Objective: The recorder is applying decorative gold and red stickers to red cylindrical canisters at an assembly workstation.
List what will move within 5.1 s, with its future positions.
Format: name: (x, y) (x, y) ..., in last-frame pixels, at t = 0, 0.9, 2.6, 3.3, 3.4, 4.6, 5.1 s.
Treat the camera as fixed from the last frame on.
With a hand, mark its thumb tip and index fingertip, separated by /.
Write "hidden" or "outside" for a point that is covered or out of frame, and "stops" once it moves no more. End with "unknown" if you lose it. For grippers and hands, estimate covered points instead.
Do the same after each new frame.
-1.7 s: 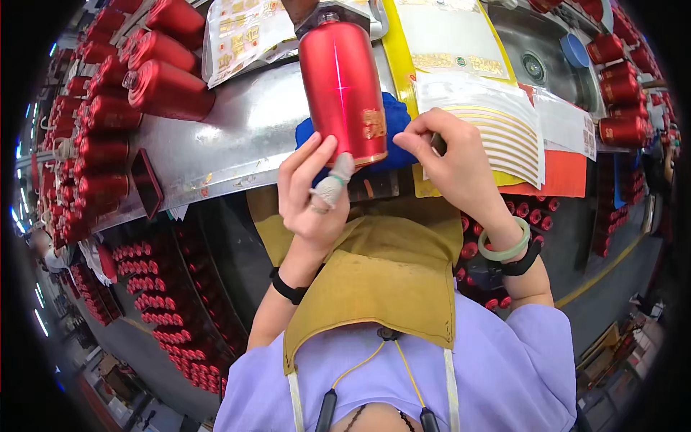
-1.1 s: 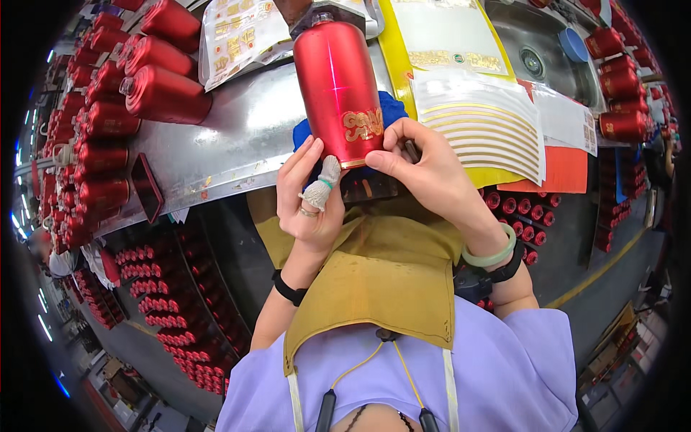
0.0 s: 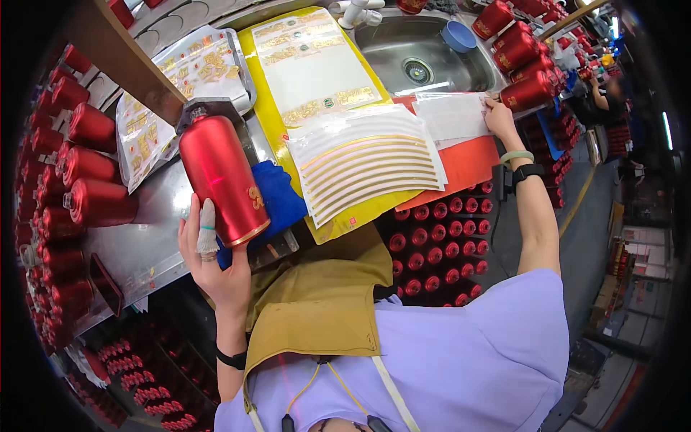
dark green scraper card: hidden hidden (254, 128) (256, 129) (255, 129) (255, 217) (244, 122)
left hand: (237, 232)/(206, 201) (256, 226)/(201, 192) (228, 183)/(206, 154) (227, 186)/(203, 154) (227, 186)/(203, 154) (216, 182)/(199, 152) (216, 184)/(187, 154)
right hand: (484, 107)/(483, 98) (401, 58)/(405, 55) (212, 148)/(233, 125) (210, 153)/(234, 128) (209, 153)/(233, 128) (252, 205)/(244, 189) (245, 108)/(232, 88)

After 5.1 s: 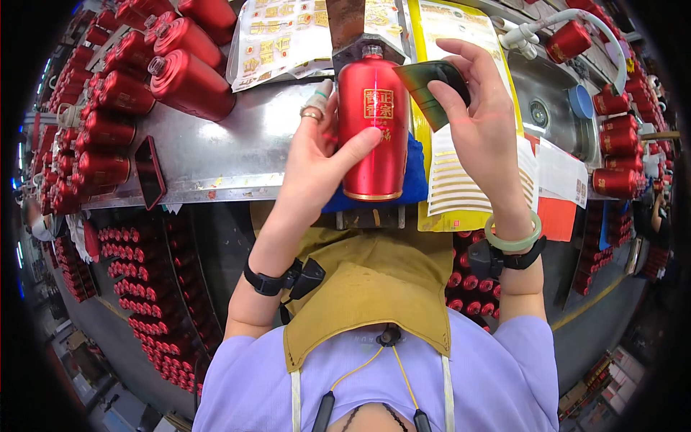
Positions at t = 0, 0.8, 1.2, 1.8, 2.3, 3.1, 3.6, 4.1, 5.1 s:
red canister: (373, 127) (371, 128) (371, 128) (376, 129) (100, 136) (109, 126) (120, 126) stops
red canister: (193, 86) (193, 86) (193, 86) (193, 86) (193, 86) (193, 86) (199, 98) (383, 139) (404, 109)
dark green scraper card: (434, 89) (351, 50) (400, 66) (431, 34) (498, 99) (481, 136) (478, 182) (421, 186) hidden
gold square seal sticker: (378, 110) (377, 113) (377, 113) (360, 110) hidden hidden hidden hidden hidden
left hand: (372, 129)/(333, 82) (270, 105)/(294, 86) (261, 111)/(299, 93) (384, 100)/(385, 104) (106, 129)/(92, 130) (128, 96)/(95, 125) (232, 89)/(185, 71) (401, 93)/(389, 92) (177, 174)/(153, 180)
right hand: (441, 77)/(438, 52) (373, 69)/(366, 61) (407, 95)/(396, 81) (438, 40)/(430, 10) (503, 100)/(507, 78) (489, 137)/(493, 120) (431, 195)/(456, 144) (374, 204)/(419, 114) (412, 166)/(431, 100)

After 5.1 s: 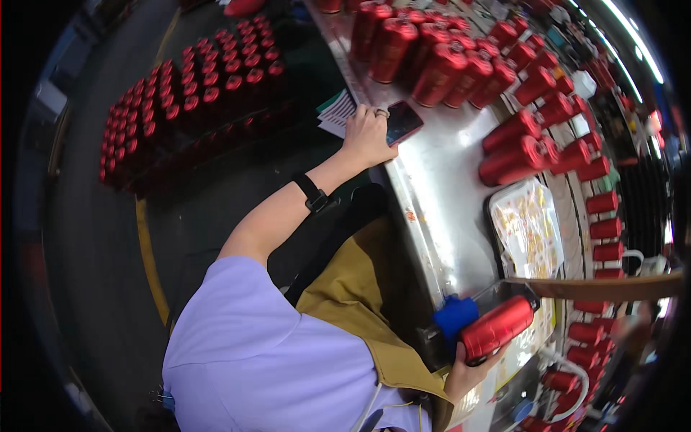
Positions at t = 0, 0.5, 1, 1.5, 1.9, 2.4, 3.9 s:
red canister: (498, 328) (502, 333) (496, 340) (510, 348) (530, 351) (535, 358) (510, 345)
red-cased smartphone: (399, 123) (358, 130) (355, 123) (352, 116) stops
left hand: (392, 145)/(379, 114) (368, 147)/(351, 130) (337, 110)/(329, 105) (374, 140)/(367, 133) (413, 184)/(401, 176) (415, 188)/(402, 178) (397, 206)/(402, 199)
right hand: (462, 347)/(509, 340) (463, 356)/(514, 345) (456, 354)/(508, 350) (470, 369)/(517, 359) (493, 378)/(536, 367) (492, 388)/(532, 376) (472, 366)/(518, 355)

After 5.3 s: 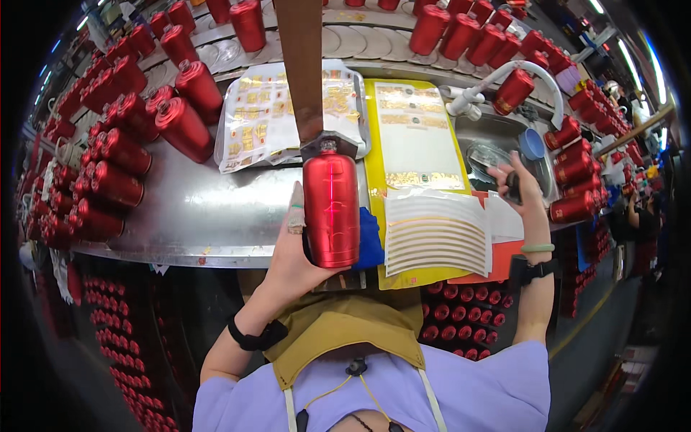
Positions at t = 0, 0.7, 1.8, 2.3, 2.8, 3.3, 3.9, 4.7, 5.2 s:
dark green scraper card: (514, 186) hidden (364, 180) (369, 168) (369, 169) (368, 168) (370, 169) (381, 187) (381, 186)
left hand: (352, 263)/(306, 181) (348, 265)/(305, 185) (316, 197)/(317, 170) (347, 216)/(318, 174) (344, 213)/(314, 174) (344, 213)/(318, 176) (345, 212)/(317, 175) (323, 184)/(308, 159) (327, 181)/(312, 158)
right hand: (513, 151)/(497, 165) (371, 105)/(379, 110) (345, 181)/(336, 176) (338, 175)/(337, 158) (337, 176)/(337, 160) (336, 174)/(337, 159) (336, 174)/(336, 159) (340, 186)/(355, 162) (340, 183)/(354, 160)

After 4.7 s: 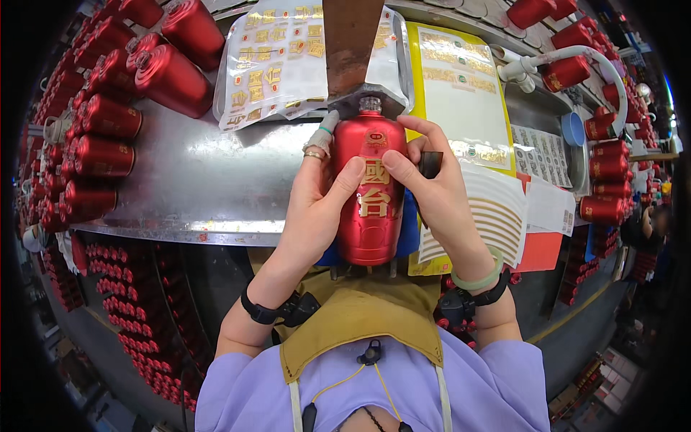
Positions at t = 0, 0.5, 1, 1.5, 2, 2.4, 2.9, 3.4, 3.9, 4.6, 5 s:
dark green scraper card: (430, 164) (431, 164) (428, 143) (428, 142) (409, 89) (408, 100) (418, 185) (415, 143) (415, 137) (416, 122) (385, 211)
left hand: (359, 158)/(336, 117) (364, 154)/(341, 116) (363, 128)/(354, 112) (365, 128)/(359, 109) (386, 141)/(354, 115) (345, 149)/(332, 120) (374, 198)/(335, 137) (377, 193)/(340, 137) (384, 196)/(339, 137) (378, 195)/(344, 135) (315, 155)/(330, 136)
right hand: (379, 159)/(396, 125) (381, 157)/(396, 124) (379, 131)/(387, 125) (396, 118)/(391, 126) (428, 85)/(403, 68) (423, 91)/(402, 78) (381, 197)/(396, 151) (371, 157)/(394, 117) (370, 152)/(396, 109) (409, 120)/(412, 83) (394, 245)/(378, 243)

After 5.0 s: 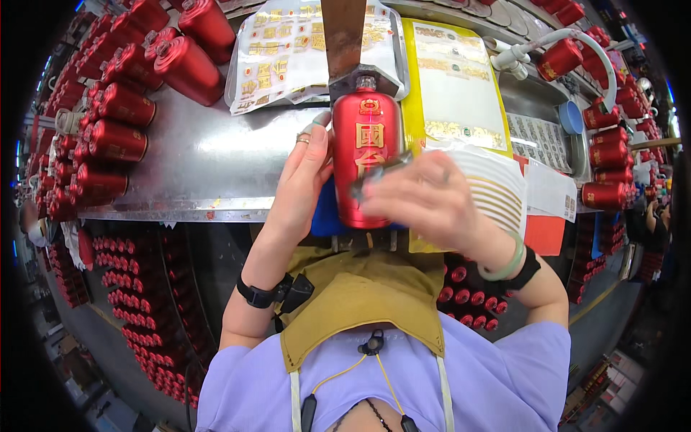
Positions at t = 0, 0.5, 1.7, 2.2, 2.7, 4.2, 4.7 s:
red canister: (367, 157) (361, 161) (375, 156) (358, 162) (363, 171) (365, 155) (365, 155)
dark green scraper card: (380, 175) (407, 148) hidden hidden hidden (431, 189) (428, 188)
gold two-character sticker: (369, 145) (362, 149) (387, 136) (369, 147) (372, 156) (370, 140) (370, 140)
left hand: (315, 125)/(330, 116) (355, 154)/(343, 118) (380, 202)/(405, 146) (351, 194)/(353, 116) (343, 149)/(362, 100) (294, 168)/(328, 175) (336, 189)/(328, 176)
right hand: (390, 209)/(374, 205) (400, 164)/(411, 130) (480, 104)/(473, 87) (499, 118)/(506, 113) (496, 108)/(504, 117) (398, 188)/(404, 187) (397, 187)/(402, 187)

